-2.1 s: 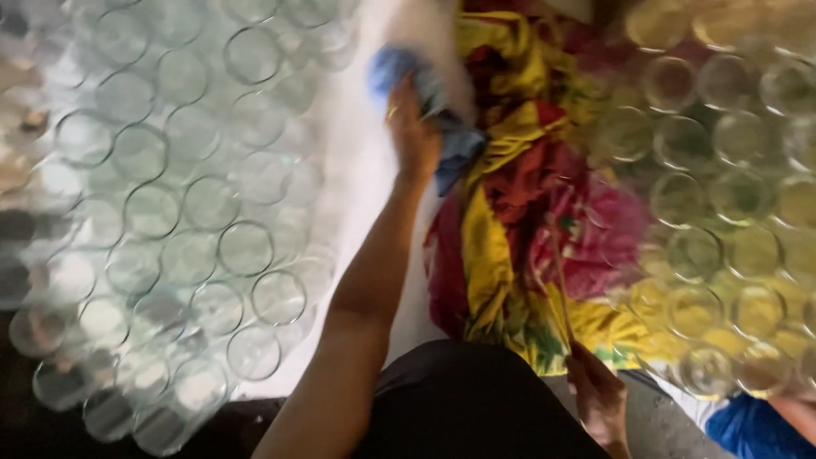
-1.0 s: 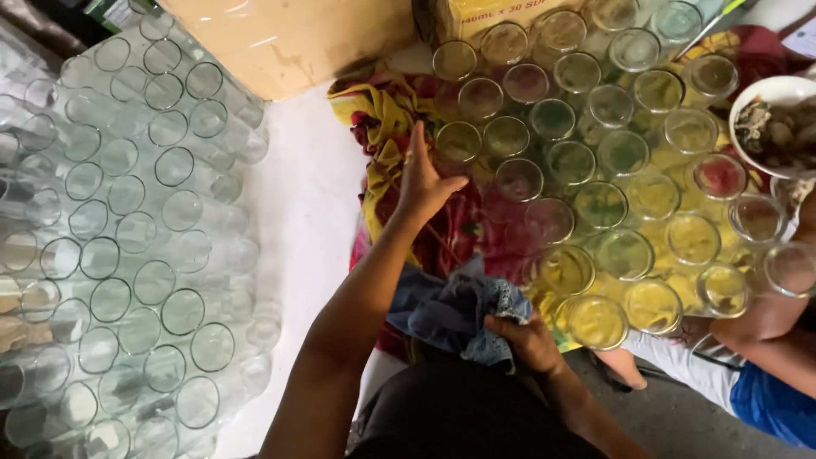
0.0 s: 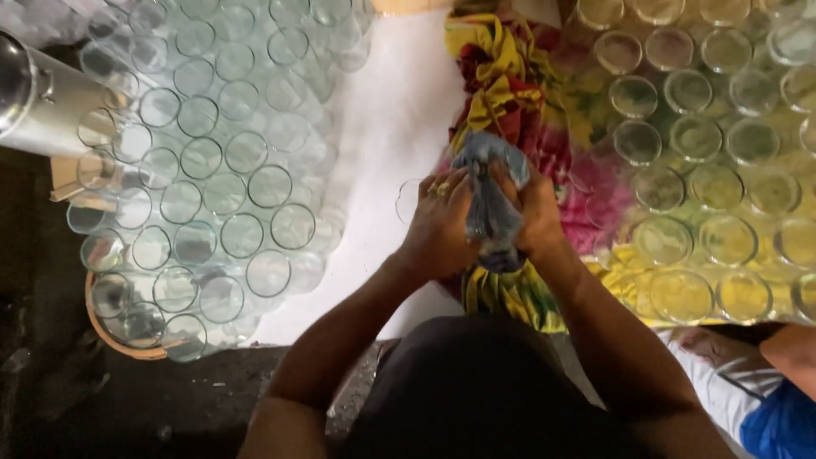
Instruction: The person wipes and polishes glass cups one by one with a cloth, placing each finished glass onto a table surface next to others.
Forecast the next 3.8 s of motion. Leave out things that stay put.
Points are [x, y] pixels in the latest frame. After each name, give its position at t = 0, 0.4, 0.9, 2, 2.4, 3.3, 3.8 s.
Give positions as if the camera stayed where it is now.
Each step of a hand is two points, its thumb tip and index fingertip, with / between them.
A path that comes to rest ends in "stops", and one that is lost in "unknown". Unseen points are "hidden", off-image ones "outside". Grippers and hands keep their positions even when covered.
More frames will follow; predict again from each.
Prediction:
blue cloth: [493, 198] [507, 185] [483, 190] [490, 217] [490, 217] [529, 140] [479, 185]
thin wooden stick: hidden hidden [542, 222] [522, 175] [592, 243] [598, 253] [545, 226]
clear drinking glass: [440, 204] [467, 210] [455, 183] [408, 223] [424, 187] [406, 168] [473, 81]
left hand: [481, 238]/[478, 176] [477, 237]/[477, 179] [456, 203]/[439, 168] [416, 214]/[403, 192] [444, 195]/[428, 152] [414, 215]/[402, 108] [393, 54]/outside
right hand: [515, 183]/[505, 177] [493, 158]/[505, 158] [472, 222]/[473, 190] [544, 255]/[551, 236] [590, 289]/[578, 280] [627, 294]/[630, 271] [563, 271]/[553, 252]

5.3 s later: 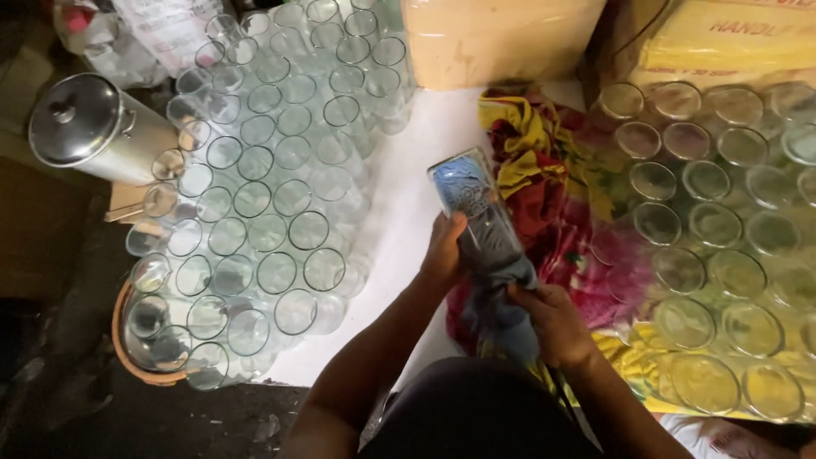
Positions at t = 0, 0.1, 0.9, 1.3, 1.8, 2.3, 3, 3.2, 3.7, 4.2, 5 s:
blue cloth: [491, 261] [493, 280] [486, 282] [491, 286] [538, 305] [520, 296] [527, 286] [527, 286] [527, 286] [527, 286] [523, 301]
thin wooden stick: [542, 351] [535, 306] hidden hidden hidden hidden outside outside outside [584, 316] [644, 306]
clear drinking glass: [476, 210] [488, 213] [464, 232] [458, 232] [404, 161] [393, 144] [387, 130] stops
clear drinking glass: [689, 375] [689, 375] [689, 375] [689, 375] [689, 375] [689, 375] [689, 375] [695, 375] [620, 319] [449, 262] [483, 282]
left hand: [473, 206]/[467, 192] [473, 209]/[454, 192] [467, 220]/[455, 217] [453, 215]/[455, 212] [376, 157]/[409, 162] [386, 148]/[410, 142] [669, 390]/[714, 360] [669, 408]/[696, 377] [626, 360]/[621, 305] [466, 281]/[435, 226] [503, 321]/[520, 266]
right hand: [509, 296]/[502, 296] [509, 298]/[510, 295] [498, 316]/[508, 318] [516, 311]/[517, 325] [596, 393]/[595, 377] [567, 376]/[568, 362] [572, 393]/[578, 386] [579, 406]/[578, 401] [595, 448]/[592, 437] [585, 347]/[588, 343] [534, 267]/[552, 245]

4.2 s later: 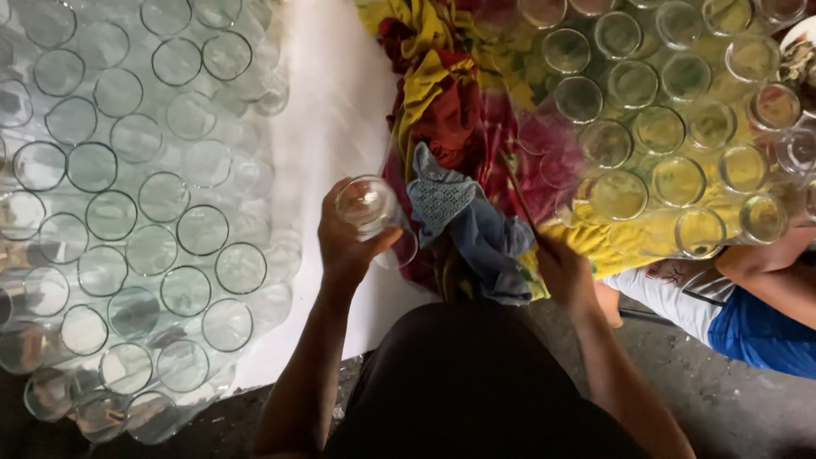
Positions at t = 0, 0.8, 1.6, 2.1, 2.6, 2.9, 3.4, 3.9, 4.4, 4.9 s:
blue cloth: [469, 227] [466, 235] [478, 209] [457, 175] [407, 216] [426, 200] [447, 226] [447, 226] [411, 159] [423, 217]
thin wooden stick: [529, 223] [596, 239] [596, 239] [596, 239] [596, 239] [596, 239] [546, 193] [534, 256] [544, 212] [562, 264]
clear drinking glass: [376, 219] [418, 227] [458, 203] [427, 208] [406, 227] [371, 206] [397, 218] [373, 145] [309, 255] [379, 214]
left hand: [401, 234]/[348, 181] [452, 259]/[453, 198] [470, 263]/[451, 175] [430, 199]/[416, 168] [406, 204]/[389, 163] [388, 217]/[356, 181] [411, 219]/[390, 194] [405, 204]/[366, 103] [344, 318]/[292, 214] [385, 238]/[383, 174]
right hand: [536, 250]/[538, 244] [468, 196]/[481, 164] [492, 173]/[464, 163] [452, 174]/[462, 136] [424, 226]/[425, 169] [457, 219]/[459, 180] [559, 237]/[560, 217] [561, 300]/[554, 291] [538, 242]/[537, 224] [564, 269]/[552, 243]

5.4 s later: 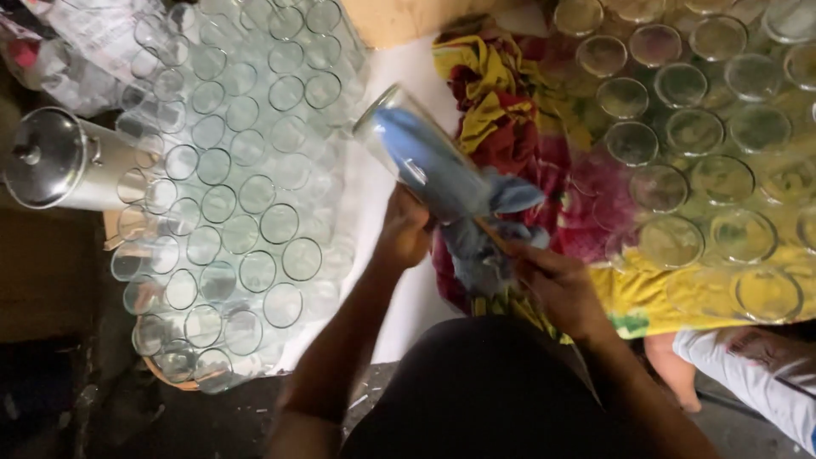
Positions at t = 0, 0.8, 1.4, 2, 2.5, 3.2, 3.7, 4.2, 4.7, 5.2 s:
blue cloth: [459, 191] [433, 191] [469, 183] [482, 189] [491, 231] [557, 252] [551, 258] [535, 243] stops
thin wooden stick: [507, 252] [523, 279] [508, 266] [506, 264] hidden hidden [616, 301] [665, 329] [659, 389] [663, 345]
clear drinking glass: [421, 153] [404, 157] [442, 164] [463, 170] [442, 205] [379, 164] [354, 143] [348, 138] stops
clear drinking glass: [657, 245] [657, 245] [657, 245] [657, 245] [657, 245] [657, 245] [657, 245] [657, 245] [684, 240] [620, 195]
left hand: [432, 200]/[436, 160] [446, 200]/[423, 166] [489, 186]/[463, 173] [439, 169]/[419, 159] [446, 182]/[440, 181] [358, 166]/[406, 156] [336, 163]/[381, 148] [431, 172]/[447, 169] [695, 292]/[662, 219] [593, 241]/[590, 174]
right hand: [519, 267]/[508, 249] [559, 308]/[557, 294] [509, 258]/[504, 237] [497, 268]/[508, 257] [497, 293]/[505, 296] [609, 316]/[609, 309] [667, 346]/[650, 321] [640, 322]/[633, 298] [611, 355]/[607, 336] [639, 354]/[643, 351]

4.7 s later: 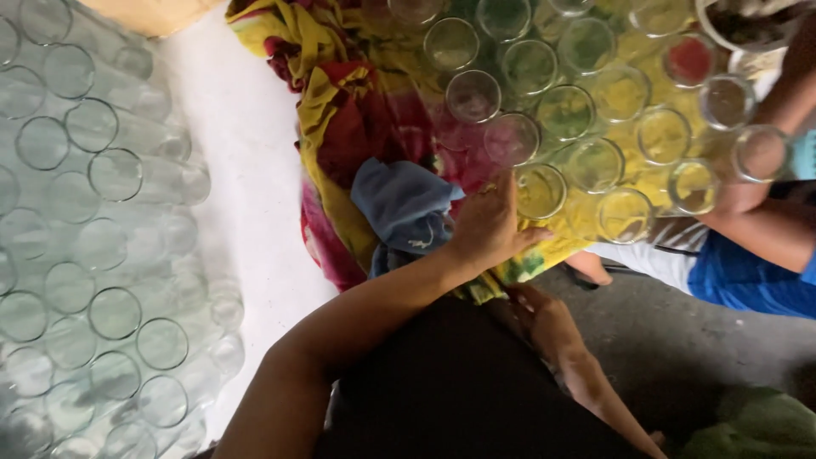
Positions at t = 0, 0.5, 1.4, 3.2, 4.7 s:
blue cloth: [405, 214] [405, 214] [344, 259] [368, 199] [398, 217]
thin wooden stick: [542, 351] [542, 295] [363, 306] [363, 306] [473, 211]
clear drinking glass: [530, 196] [427, 215] [328, 273] [296, 257] [350, 189]
left hand: [556, 238]/[512, 171] [431, 250]/[406, 176] [354, 283]/[305, 224] [302, 253]/[276, 197] [370, 189]/[348, 164]
right hand: [510, 306]/[503, 288] [534, 293]/[537, 287] [362, 272]/[358, 233] [374, 168]/[352, 153] [495, 240]/[495, 217]

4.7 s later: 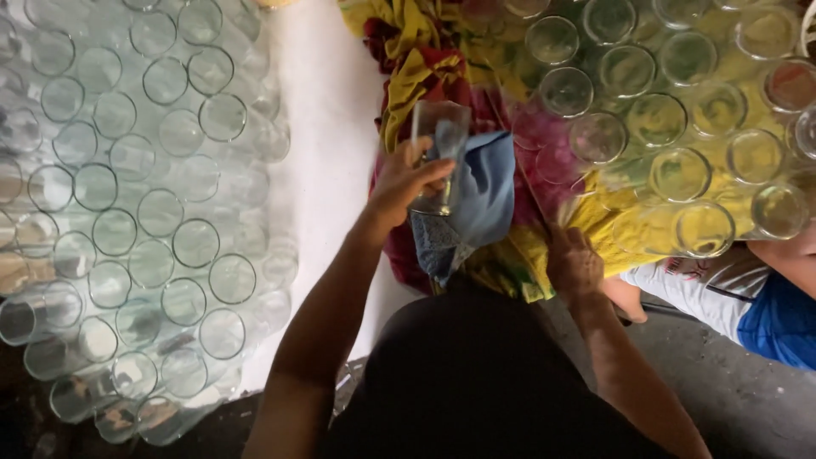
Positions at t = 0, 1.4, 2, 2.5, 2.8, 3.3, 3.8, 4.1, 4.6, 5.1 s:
blue cloth: [469, 198] [404, 86] [387, 160] [367, 170] [394, 176] [361, 181] [381, 160] [400, 175] [409, 200] [398, 218]
thin wooden stick: [535, 210] [541, 235] [457, 233] [484, 248] [471, 234] [495, 227] [514, 246] [487, 261] [494, 303] [488, 300]
clear drinking glass: [437, 159] [307, 183] [334, 114] [304, 137] [349, 134] [308, 147] [348, 146] [376, 157] [373, 164] [367, 188]
left hand: [453, 164]/[429, 143] [327, 227]/[284, 132] [325, 184]/[348, 162] [325, 153]/[347, 140] [393, 152]/[381, 139] [344, 151]/[338, 143] [400, 148]/[383, 142] [425, 168]/[406, 163] [357, 159]/[342, 146] [376, 179]/[349, 156]
right hand: [547, 246]/[551, 223] [595, 267]/[582, 238] [488, 253]/[477, 237] [551, 295]/[536, 267] [475, 240]/[466, 209] [553, 260]/[538, 232] [456, 227]/[454, 186] [455, 232]/[454, 233] [448, 234]/[449, 236] [454, 257]/[451, 256]

